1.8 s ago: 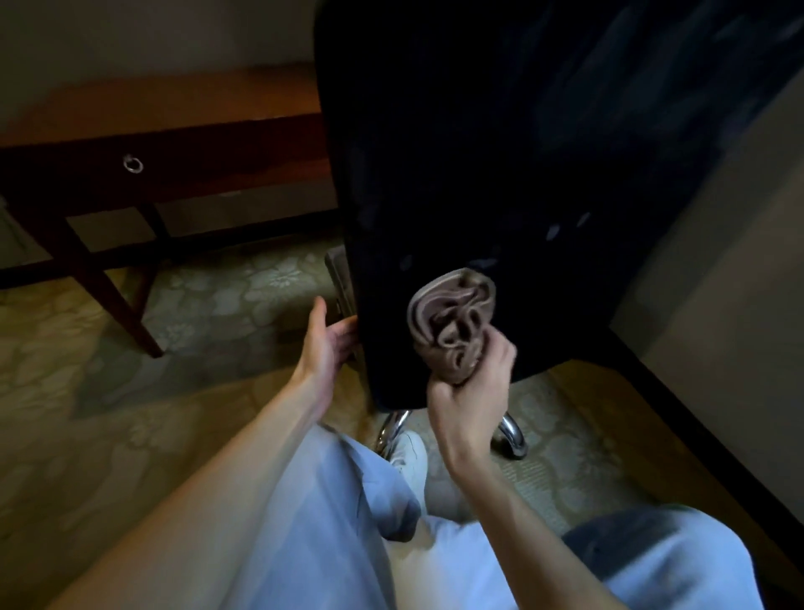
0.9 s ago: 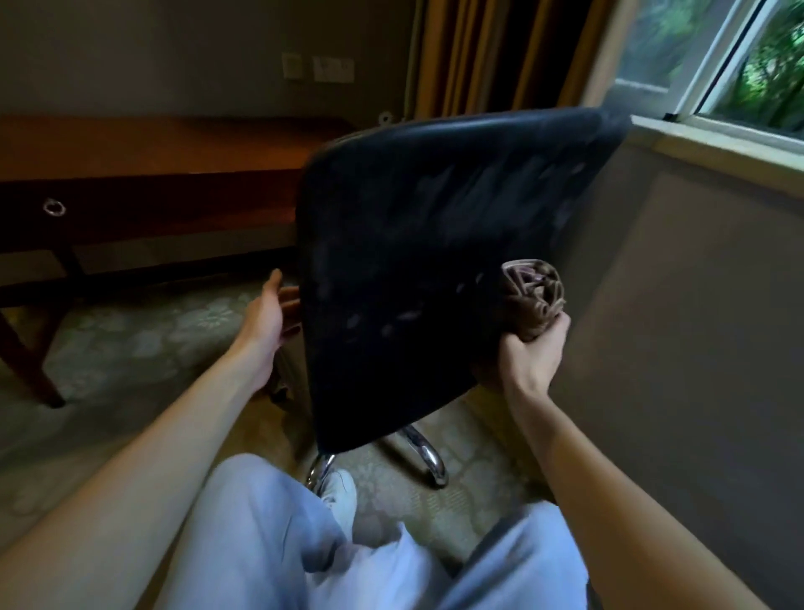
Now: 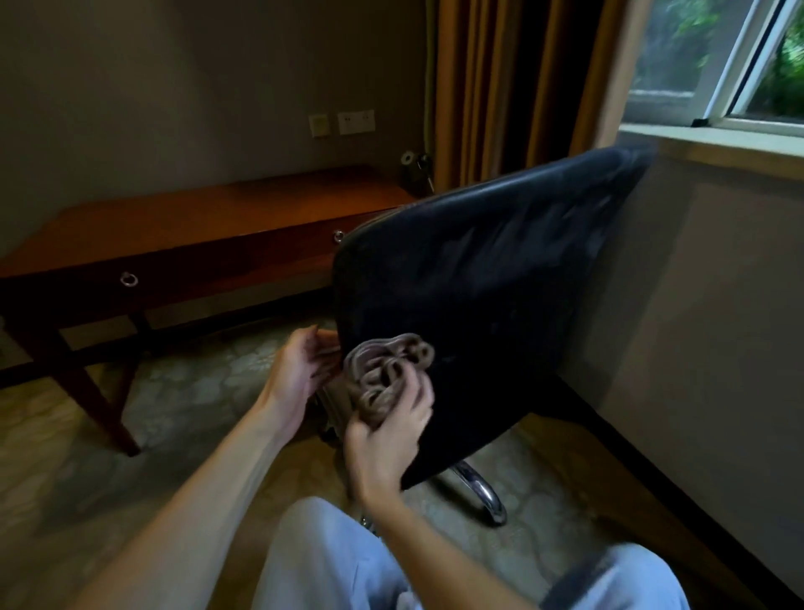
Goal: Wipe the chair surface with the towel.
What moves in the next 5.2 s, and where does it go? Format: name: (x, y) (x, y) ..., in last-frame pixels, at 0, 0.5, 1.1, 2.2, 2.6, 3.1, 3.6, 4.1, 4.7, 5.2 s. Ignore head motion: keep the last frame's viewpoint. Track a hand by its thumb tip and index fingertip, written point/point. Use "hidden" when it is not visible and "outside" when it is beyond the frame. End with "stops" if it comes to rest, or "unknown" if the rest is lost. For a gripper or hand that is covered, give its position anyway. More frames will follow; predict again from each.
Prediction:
brown towel: (383, 372) (530, 339) (391, 383) (328, 363) (334, 228) (317, 366) (333, 298) (300, 225) (366, 322) (409, 208)
black swivel office chair: (462, 340) (451, 352) (460, 327) (444, 338) (435, 341) (431, 342) (429, 341) (390, 350) (387, 330) (376, 328)
left hand: (315, 328)/(345, 344) (291, 324)/(334, 340) (290, 335)/(328, 354) (257, 346)/(315, 352) (237, 305)/(307, 314) (207, 304)/(298, 312) (196, 276)/(282, 287) (167, 249)/(229, 247) (202, 204)/(203, 183) (267, 169)/(309, 177)
right hand: (359, 428)/(397, 362) (512, 375)/(547, 334) (383, 426)/(411, 375) (320, 404)/(348, 355) (316, 262)/(325, 205) (308, 380)/(308, 343) (316, 321)/(326, 287) (291, 236)/(301, 188) (361, 336)/(352, 299) (396, 225)/(406, 187)

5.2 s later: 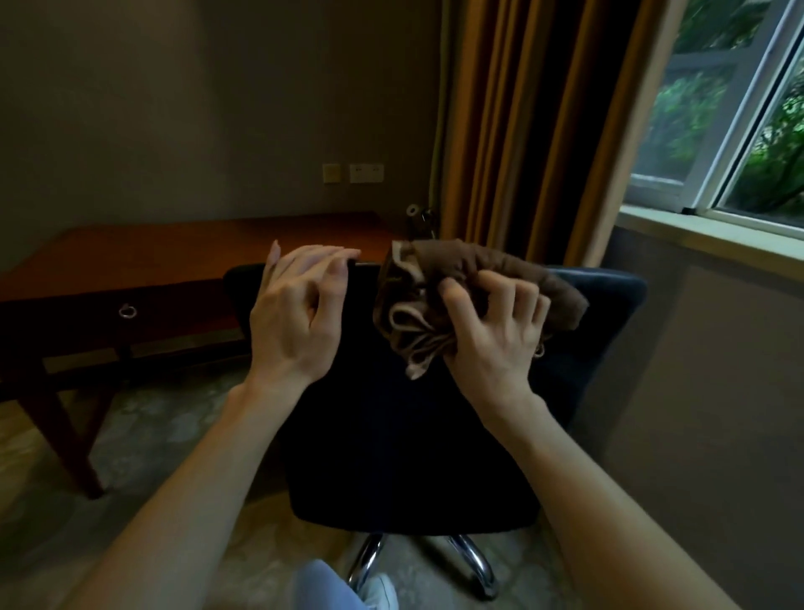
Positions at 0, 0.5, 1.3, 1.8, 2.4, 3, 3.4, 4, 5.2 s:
brown towel: (452, 292) (487, 334) (518, 379) (519, 415) (553, 342) (498, 450) (436, 478) (424, 522) (336, 418)
black swivel office chair: (415, 409) (415, 417) (435, 417) (438, 418) (427, 425) (417, 445) (398, 429) (398, 444) (332, 388)
left hand: (330, 253)/(359, 255) (320, 250)/(341, 255) (427, 285)/(414, 254) (495, 286)/(469, 254) (416, 277)/(406, 256) (441, 322)/(457, 283) (369, 336)/(396, 280) (337, 342)/(356, 279) (250, 280)/(255, 252)
right hand: (437, 305)/(454, 275) (478, 343)/(495, 303) (513, 376)/(528, 351) (512, 434)/(517, 395) (544, 343)/(582, 312) (494, 447)/(508, 417) (427, 477)/(429, 462) (426, 519)/(443, 492) (334, 428)/(345, 380)

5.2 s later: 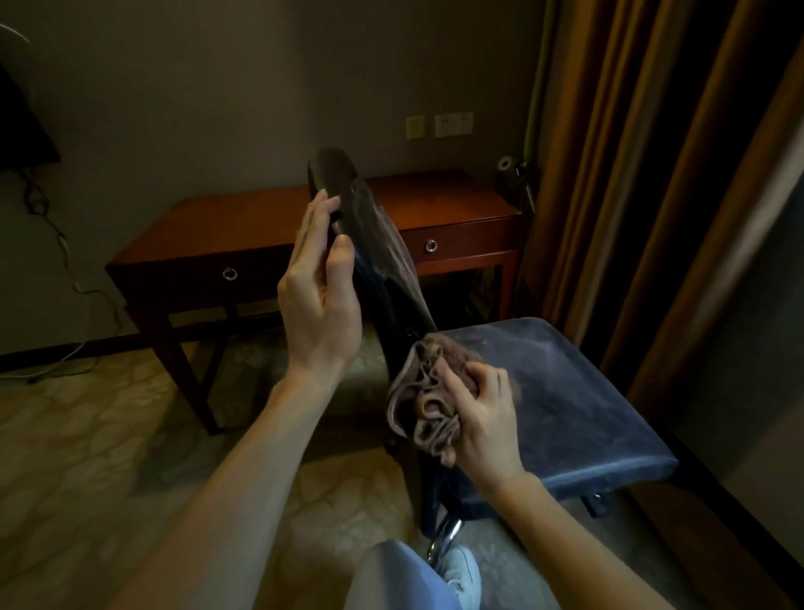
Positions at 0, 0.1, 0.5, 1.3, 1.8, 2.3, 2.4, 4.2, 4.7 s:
brown towel: (431, 396) (442, 428) (423, 382) (464, 464) (450, 469) (471, 475) (472, 454) (689, 508) outside
black swivel office chair: (433, 365) (436, 355) (426, 353) (437, 375) (454, 376) (448, 384) (446, 385) (549, 416) (604, 440)
left hand: (340, 232)/(345, 200) (334, 227)/(338, 198) (322, 225)/(328, 196) (333, 230)/(327, 198) (361, 253)/(346, 218) (359, 259)/(346, 225) (365, 262)/(348, 227) (477, 207)/(479, 197) (754, 192)/(683, 193)
right hand: (429, 406)/(442, 353) (439, 437)/(439, 391) (419, 378)/(435, 330) (461, 467)/(449, 433) (450, 486)/(448, 424) (470, 489)/(478, 431) (466, 461)/(488, 400) (696, 472)/(740, 480) outside

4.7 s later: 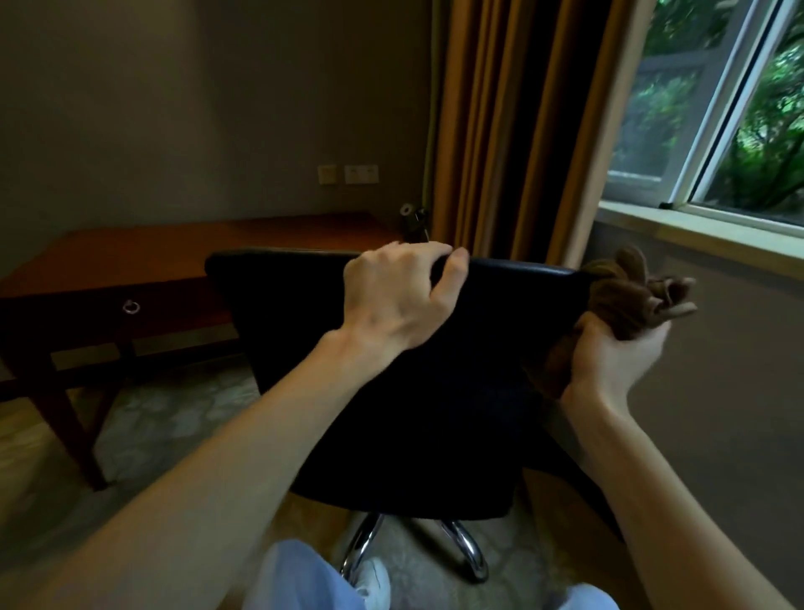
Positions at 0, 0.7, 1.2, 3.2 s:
brown towel: (622, 308) (611, 312) (601, 315) (517, 455)
black swivel office chair: (415, 390) (413, 405) (465, 405) (524, 359)
left hand: (460, 244)/(453, 242) (352, 234)/(391, 277) (500, 289)/(557, 261) (606, 288)/(608, 235)

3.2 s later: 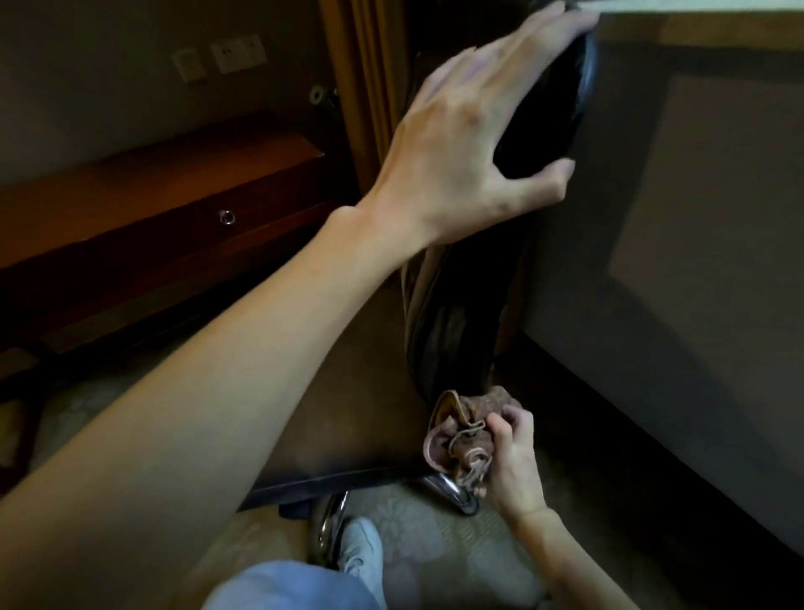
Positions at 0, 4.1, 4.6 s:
brown towel: (467, 434) (497, 444) (481, 443)
black swivel office chair: (427, 333) (385, 339) (385, 339)
left hand: (564, 160)/(558, 27) (315, 353)/(328, 338) unknown
right hand: (457, 442)/(459, 428) (494, 468)/(518, 428) unknown

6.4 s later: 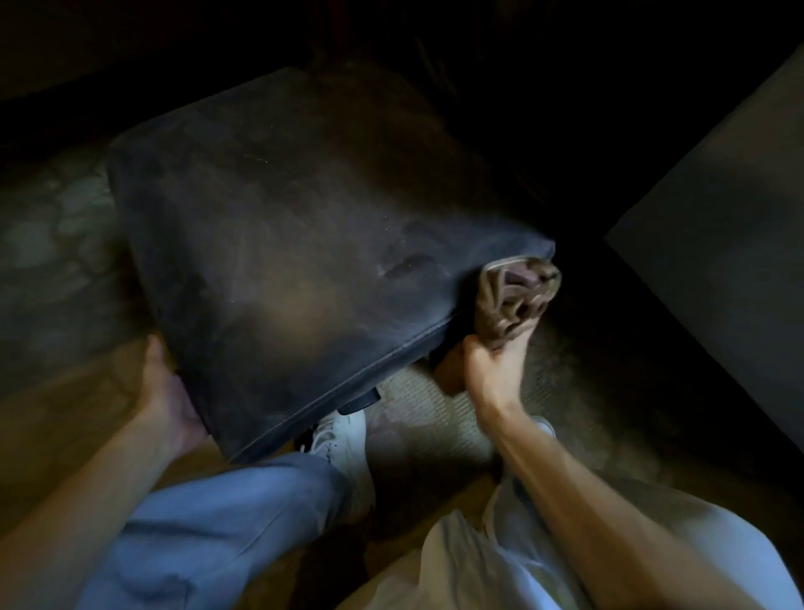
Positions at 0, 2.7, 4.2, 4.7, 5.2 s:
brown towel: (510, 306) (561, 378) (573, 264) (524, 292) (537, 300)
black swivel office chair: (371, 208) (323, 263) (313, 225) (317, 236) (307, 244)
left hand: (162, 332)/(239, 345) (165, 426)/(237, 381) (215, 337)/(302, 353) (219, 346)/(283, 344) (217, 353)/(283, 341)
right hand: (467, 346)/(520, 294) (542, 414)/(560, 369) (557, 282)/(581, 255) (508, 329)/(530, 281) (528, 337)/(546, 283)

